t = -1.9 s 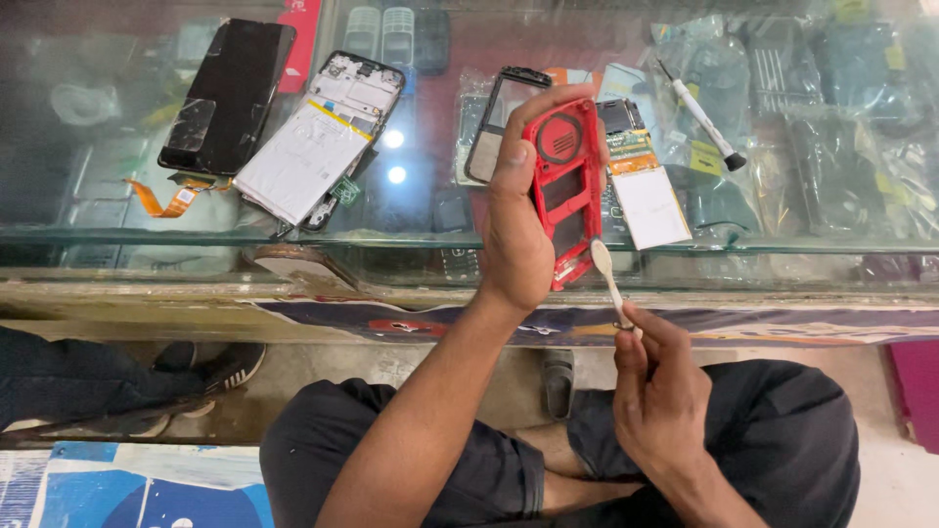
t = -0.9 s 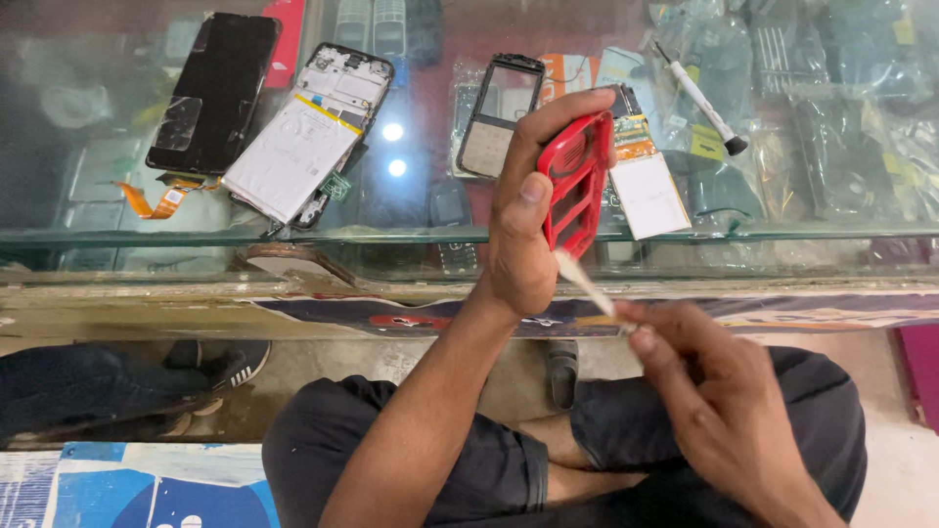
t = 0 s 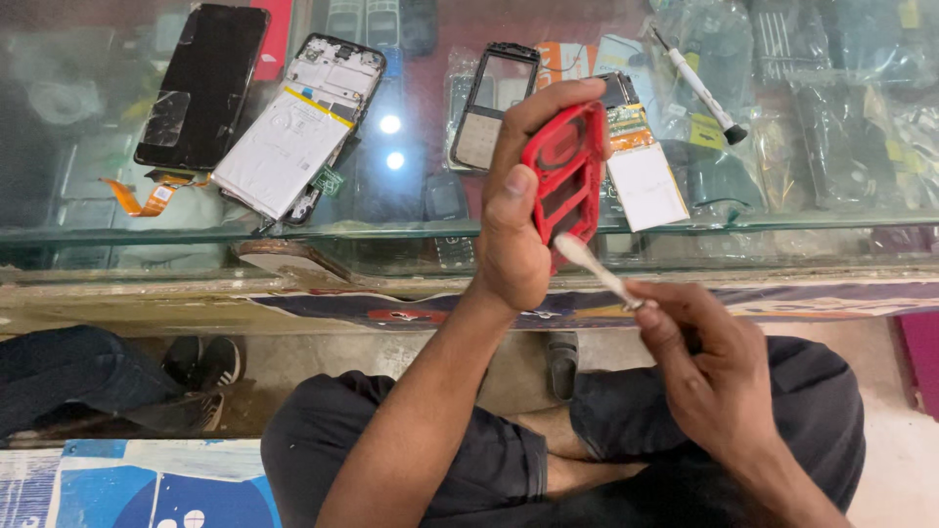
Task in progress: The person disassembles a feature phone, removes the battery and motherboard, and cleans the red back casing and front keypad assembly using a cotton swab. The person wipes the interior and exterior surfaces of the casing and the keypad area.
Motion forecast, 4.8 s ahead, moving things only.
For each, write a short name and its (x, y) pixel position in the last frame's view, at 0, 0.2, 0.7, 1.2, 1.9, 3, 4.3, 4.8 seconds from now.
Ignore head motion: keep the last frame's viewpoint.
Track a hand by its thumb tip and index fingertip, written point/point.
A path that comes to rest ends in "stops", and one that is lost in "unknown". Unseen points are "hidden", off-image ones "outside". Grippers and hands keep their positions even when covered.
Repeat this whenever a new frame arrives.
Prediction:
red phone back casing: (566, 180) (562, 183) (548, 180) (543, 174) (539, 177) (547, 178) stops
white toothbrush with blue bristles: (612, 282) (615, 289) (596, 318) (612, 301) (577, 320) (634, 303) (582, 334) (586, 343)
left hand: (525, 173)/(584, 110) (517, 169)/(581, 108) (481, 137)/(564, 95) (468, 132)/(555, 94) (468, 132)/(556, 88) (478, 128)/(570, 89) (486, 132)/(576, 97) (486, 128)/(575, 98)
right hand: (650, 319)/(641, 292) (644, 326)/(634, 299) (633, 341)/(625, 317) (635, 346)/(625, 328) (609, 360)/(594, 341) (638, 343)/(644, 314) (610, 368)/(612, 337) (623, 361)/(627, 328)

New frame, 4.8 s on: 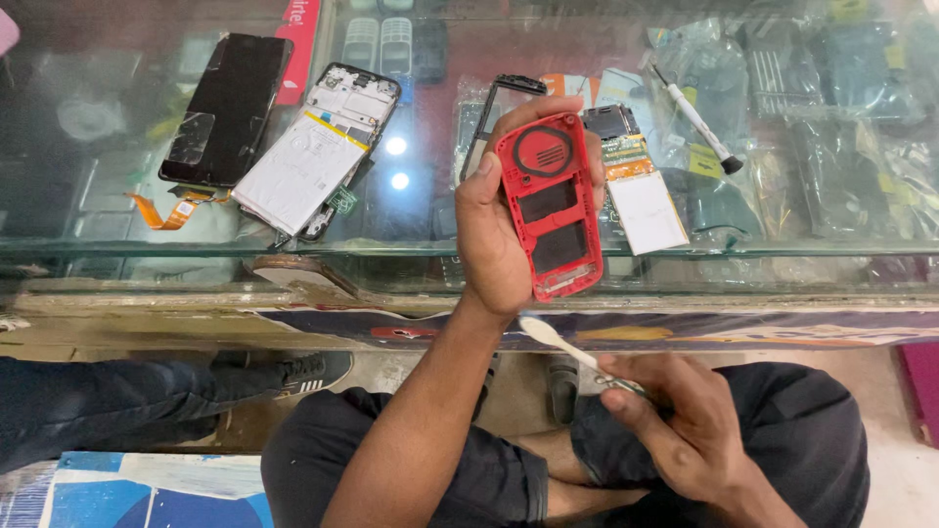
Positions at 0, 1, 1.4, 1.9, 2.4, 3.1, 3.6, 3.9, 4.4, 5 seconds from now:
red phone back casing: (550, 204) (544, 196) (543, 199) (551, 206) (558, 204) (561, 207) (579, 214) (594, 217) (578, 214) (467, 185)
white toothbrush with blue bristles: (584, 358) (631, 343) (571, 382) (590, 329) (583, 344) (614, 335) (590, 300) (643, 299) (619, 280) (603, 363)
left hand: (488, 150)/(573, 123) (482, 148)/(563, 121) (476, 151)/(559, 116) (499, 154)/(576, 126) (501, 155)/(579, 129) (511, 167)/(590, 130) (542, 195)/(613, 147) (572, 228)/(631, 165) (541, 200)/(611, 145) (381, 145)/(470, 86)
right hand: (620, 376)/(625, 343) (630, 377)/(647, 348) (599, 397)/(608, 367) (606, 345)/(621, 312) (600, 345)/(607, 321) (610, 354)/(630, 333) (620, 335)/(636, 315) (659, 331)/(671, 304) (619, 335)/(639, 308) (602, 381)/(629, 346)

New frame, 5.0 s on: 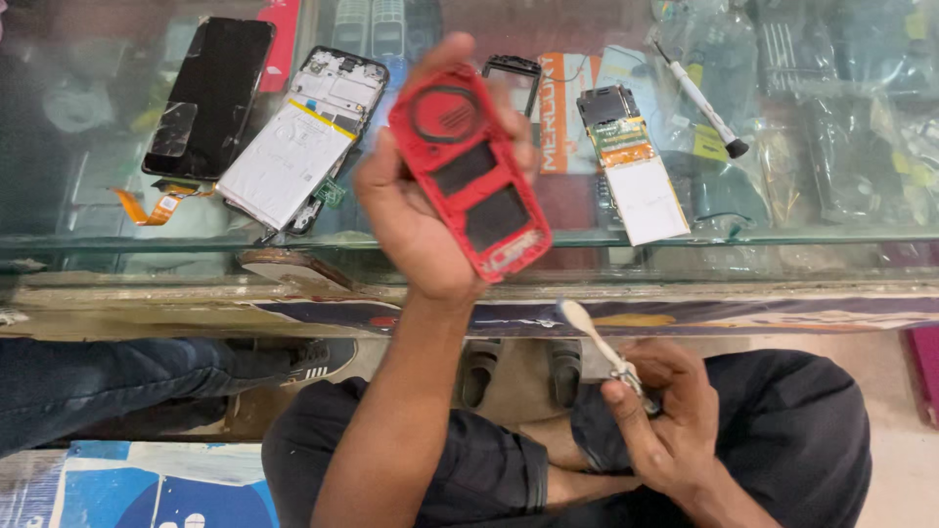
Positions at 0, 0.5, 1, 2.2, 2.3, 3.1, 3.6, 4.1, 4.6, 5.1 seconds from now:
red phone back casing: (467, 172) (624, 242) (585, 228) (555, 163) stops
white toothbrush with blue bristles: (610, 355) (745, 294) (703, 239) (590, 338) (580, 343) (631, 331) (663, 271) (605, 306) (667, 271) (624, 294)
black phone front cover with keypad: (514, 88) (514, 88) (515, 105) (465, 273) (459, 270) (481, 285) (503, 314) (553, 318) (567, 318) (566, 317)
left hand: (375, 130)/(469, 65) (666, 229)/(640, 160) (532, 143)/(481, 106) (443, 252)/(534, 219) (441, 256)/(530, 215) (470, 271)/(554, 236) (490, 296)/(589, 260) (519, 297)/(611, 267) (538, 313)/(614, 292) (535, 301)/(608, 261)
right hand: (609, 373)/(638, 338) (652, 327)/(680, 343) (618, 306)/(665, 330) (613, 366)/(618, 342) (590, 379)/(598, 358) (630, 356)/(637, 322) (678, 299)/(679, 252) (656, 319)/(652, 278) (664, 326)/(672, 285) (644, 345)/(648, 302)

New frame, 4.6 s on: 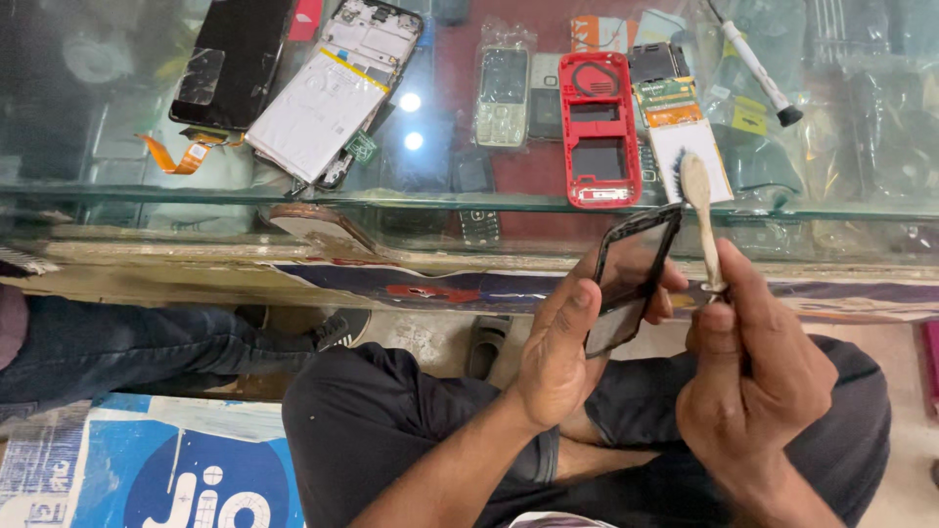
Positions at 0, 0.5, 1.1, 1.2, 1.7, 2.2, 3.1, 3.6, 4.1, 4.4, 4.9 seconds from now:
white toothbrush with blue bristles: (710, 249) (660, 272) (654, 280) (642, 305) (672, 264) (658, 271) (655, 275) (662, 250) (662, 286) (712, 245) (697, 304)
black phone front cover with keypad: (632, 282) (616, 282) (632, 287) (647, 286) (623, 285) (620, 280) (601, 272) (580, 263) (590, 274) (594, 277) (583, 271)
left hand: (577, 286)/(651, 270) (573, 275)/(645, 238) (581, 286)/(634, 242) (594, 283)/(663, 257) (576, 282)/(648, 239) (564, 280)/(628, 232) (547, 269)/(626, 229) (520, 250)/(603, 199) (573, 257)/(583, 223) (577, 261)/(603, 228) (565, 257)/(590, 228)
right hand: (702, 306)/(715, 264) (677, 325)/(685, 281) (666, 327)/(678, 279) (679, 324)/(697, 281) (693, 311)/(709, 263) (676, 320)/(691, 276) (692, 313)/(704, 271) (688, 316)/(692, 268) (699, 339)/(691, 293) (730, 315)/(724, 276) (734, 325)/(731, 276)

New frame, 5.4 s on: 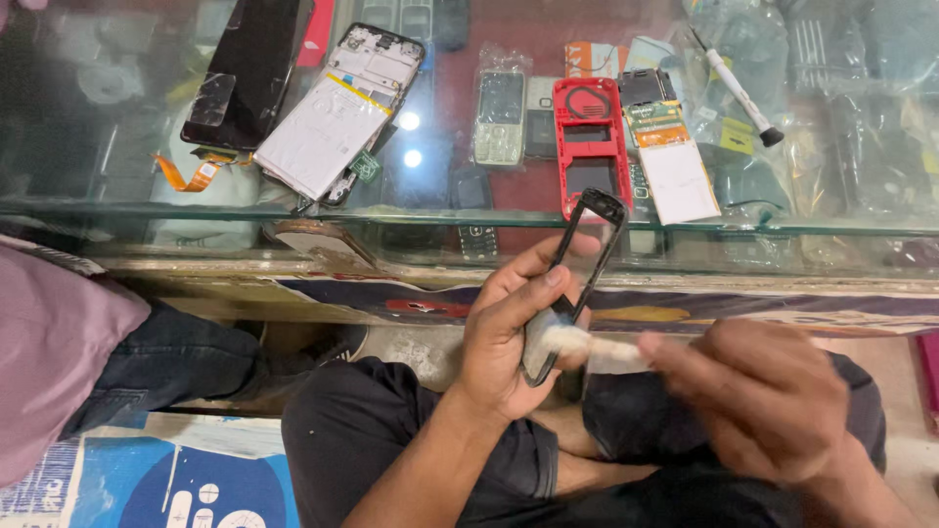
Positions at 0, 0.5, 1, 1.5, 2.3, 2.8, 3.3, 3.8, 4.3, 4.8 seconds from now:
white toothbrush with blue bristles: (619, 349) (631, 329) (576, 360) (658, 269) (662, 262) (638, 276) (640, 271) (651, 267) (640, 281) (597, 309)
black phone front cover with keypad: (572, 286) (574, 290) (574, 300) (588, 311) (581, 296) (586, 298) (584, 293) (584, 297) (565, 289) (550, 276)
left hand: (559, 273)/(589, 246) (564, 278)/(607, 255) (573, 285)/(623, 293) (551, 252)/(630, 289) (552, 260)/(633, 271) (564, 268)/(617, 284) (566, 267)/(616, 261) (566, 277)/(599, 225) (517, 250)/(597, 227) (505, 248)/(587, 212)
right hand: (696, 351)/(673, 305) (693, 335)/(678, 286) (640, 371)/(611, 322) (692, 326)/(657, 284) (699, 344)/(652, 289) (700, 346)/(649, 291) (700, 342)/(653, 284) (700, 336)/(658, 283) (689, 352)/(651, 286) (667, 359)/(629, 300)

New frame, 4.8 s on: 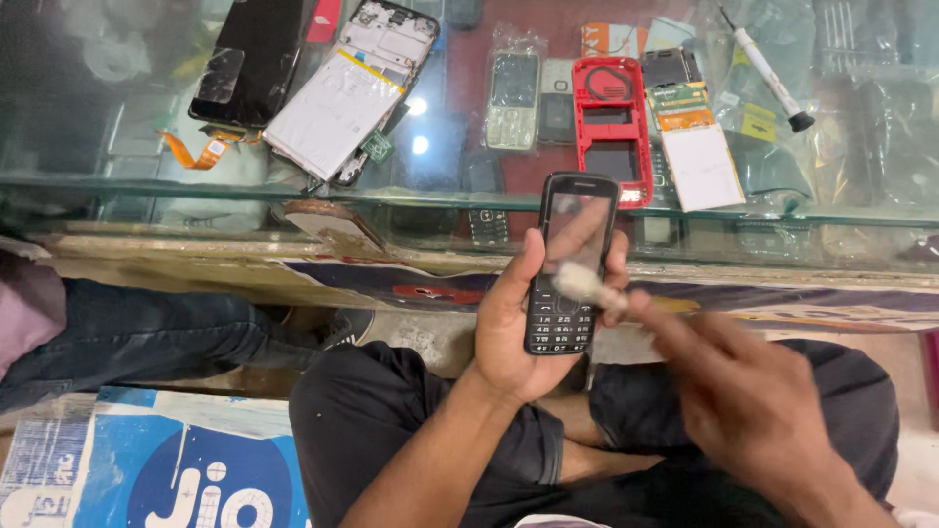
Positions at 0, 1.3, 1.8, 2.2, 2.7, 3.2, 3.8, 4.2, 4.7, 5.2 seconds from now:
white toothbrush with blue bristles: (615, 301) (613, 293) (751, 334) (747, 249) (732, 237) (746, 228) (749, 224) (717, 223) (790, 231) (725, 225)
black phone front cover with keypad: (571, 264) (540, 241) (552, 247) (606, 225) (639, 226) (632, 202) (632, 199) (647, 208) (633, 203) (642, 209)
left hand: (527, 233)/(612, 200) (482, 232)/(570, 195) (517, 233)/(566, 203) (607, 290)/(603, 244) (616, 300)/(583, 250) (625, 283)/(620, 214) (606, 291)/(543, 190) (602, 289)/(547, 225) (586, 270)/(579, 222) (611, 289)/(597, 219)
right hand: (684, 355)/(650, 293) (639, 368)/(613, 317) (626, 342)/(644, 307) (642, 293)/(646, 280) (675, 278)/(663, 288) (663, 273)/(652, 265) (670, 261)/(657, 274) (663, 265)/(658, 285) (705, 251)/(672, 261) (663, 254)/(665, 242)

